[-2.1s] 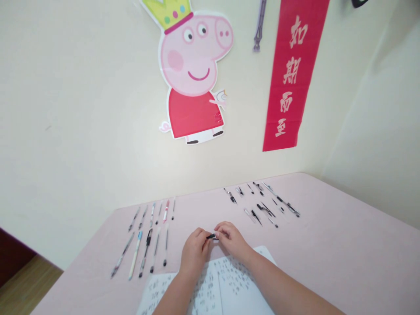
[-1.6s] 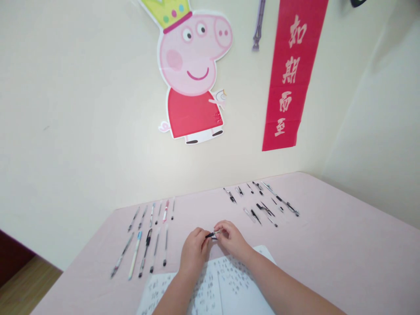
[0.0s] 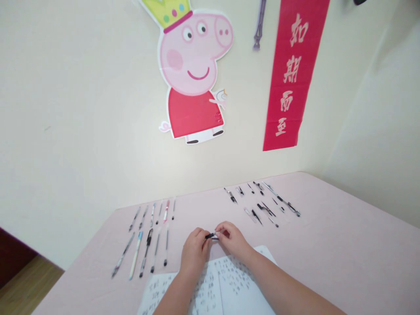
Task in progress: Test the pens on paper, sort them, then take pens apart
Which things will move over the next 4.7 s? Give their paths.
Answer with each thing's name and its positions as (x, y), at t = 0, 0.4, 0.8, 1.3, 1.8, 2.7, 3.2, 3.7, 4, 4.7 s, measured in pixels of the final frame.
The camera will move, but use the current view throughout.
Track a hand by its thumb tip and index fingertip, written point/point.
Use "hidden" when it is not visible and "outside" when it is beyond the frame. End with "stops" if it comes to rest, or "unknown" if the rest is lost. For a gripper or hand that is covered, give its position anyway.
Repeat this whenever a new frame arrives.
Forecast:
clear pen with black grip: (207, 236) (206, 235) (204, 235) (205, 234) (205, 235) (203, 235) (199, 232) (203, 233) (213, 240) (217, 244)
black ink refill: hidden hidden hidden hidden hidden (214, 230) (220, 224) (226, 218) (219, 225) (219, 227)
left hand: (208, 239)/(212, 239) (206, 238)/(210, 237) (205, 238)/(209, 236) (205, 238)/(210, 236) (205, 238)/(210, 236) (203, 238)/(208, 235) (199, 236)/(203, 232) (202, 237)/(207, 232) (210, 245)/(217, 241) (214, 247)/(219, 244)
right hand: (220, 235)/(216, 233) (221, 232)/(217, 230) (224, 231)/(221, 230) (222, 232)/(217, 231) (223, 230)/(219, 225) (221, 229)/(219, 230) unknown

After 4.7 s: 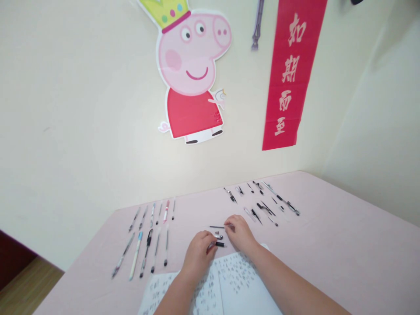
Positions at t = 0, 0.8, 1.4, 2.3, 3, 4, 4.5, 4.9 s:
clear pen with black grip: (217, 244) (215, 237) (215, 238) (207, 236) (202, 234) (219, 195) stops
left hand: (214, 247)/(219, 244) (206, 239)/(210, 238) (205, 239)/(210, 238) (203, 240)/(206, 235) (198, 236)/(200, 229) stops
right hand: (228, 228)/(224, 227) (219, 242)/(212, 232) (220, 227)/(214, 225) (209, 231)/(208, 232) (211, 241)/(201, 236) (221, 200)/(217, 196) (221, 198)/(217, 195) (219, 198)/(216, 192)

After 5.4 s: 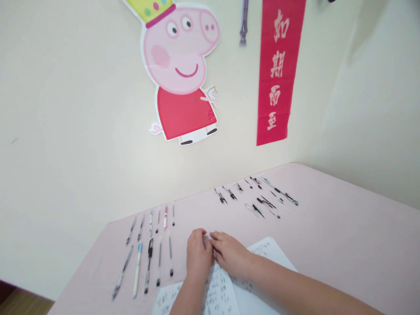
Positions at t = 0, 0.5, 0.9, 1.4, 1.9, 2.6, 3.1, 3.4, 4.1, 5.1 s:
slim clear pen: (171, 255) (171, 255) (171, 255) (180, 245) (188, 235) (214, 236) (212, 239) (212, 239) (212, 242) (204, 240)
left hand: (205, 240)/(206, 235) (204, 241)/(206, 235) (204, 240)/(206, 234) (181, 243)/(181, 238) (184, 242)/(189, 230) (211, 241)/(216, 232) (215, 241)/(217, 242) (214, 241)/(216, 243) (214, 241)/(217, 239) (209, 239)/(212, 240)
right hand: (215, 251)/(207, 243) (218, 252)/(208, 243) (217, 250)/(207, 244) (218, 251)/(208, 244) (218, 251)/(208, 244) (221, 233)/(216, 232) (220, 237)/(212, 234) (220, 237)/(212, 234) (219, 240)/(211, 239) (223, 237)/(218, 236)

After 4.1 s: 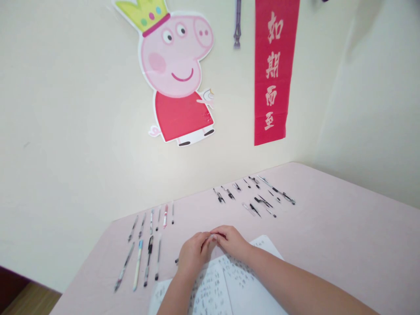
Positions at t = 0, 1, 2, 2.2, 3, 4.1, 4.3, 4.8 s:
slim clear pen: (207, 240) (199, 238) (190, 230) (195, 229) (198, 229) stops
left hand: (209, 239)/(213, 237) (204, 237)/(208, 238) (188, 224)/(190, 226) (190, 226)/(191, 225) (202, 228)/(202, 227) stops
right hand: (214, 237)/(207, 236) (219, 235)/(214, 234) (215, 233)/(212, 237) (216, 230)/(216, 239) (214, 229)/(217, 235) stops

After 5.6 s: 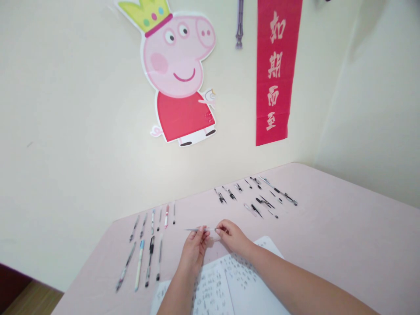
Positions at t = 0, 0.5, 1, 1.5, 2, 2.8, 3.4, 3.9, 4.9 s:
slim clear pen: (200, 229) (200, 229) (200, 230) (200, 230) (199, 231) (196, 229) (196, 228) (189, 228) (197, 229)
black ink refill: hidden hidden hidden hidden hidden hidden hidden (204, 228) (212, 226)
left hand: (203, 228)/(204, 227) (204, 229)/(204, 227) (203, 229)/(204, 227) (204, 229)/(204, 228) (203, 229)/(204, 228) (205, 227)/(205, 228) (202, 226)/(203, 228) (193, 225)/(194, 225) (207, 230)/(208, 231)

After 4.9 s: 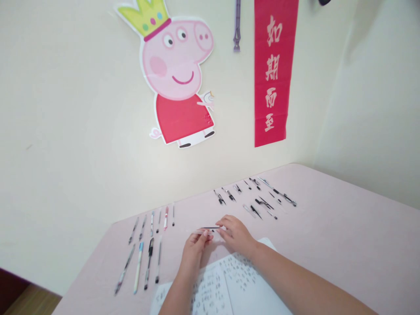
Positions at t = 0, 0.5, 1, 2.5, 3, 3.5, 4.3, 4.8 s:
slim clear pen: (197, 231) (205, 240) (209, 247) (210, 238) (210, 238) (221, 224) hidden hidden
black ink refill: (211, 227) (213, 227) (212, 228) (212, 230) (214, 231) (225, 219) (239, 210) (238, 210)
left hand: (207, 232)/(208, 232) (190, 227)/(188, 226) unknown
right hand: (219, 230)/(216, 227) (222, 233)/(218, 233) (226, 244)/(221, 246) (216, 241)/(207, 233) (215, 238)/(210, 236) (228, 226)/(225, 228) (243, 217)/(240, 220) (241, 217)/(238, 219)

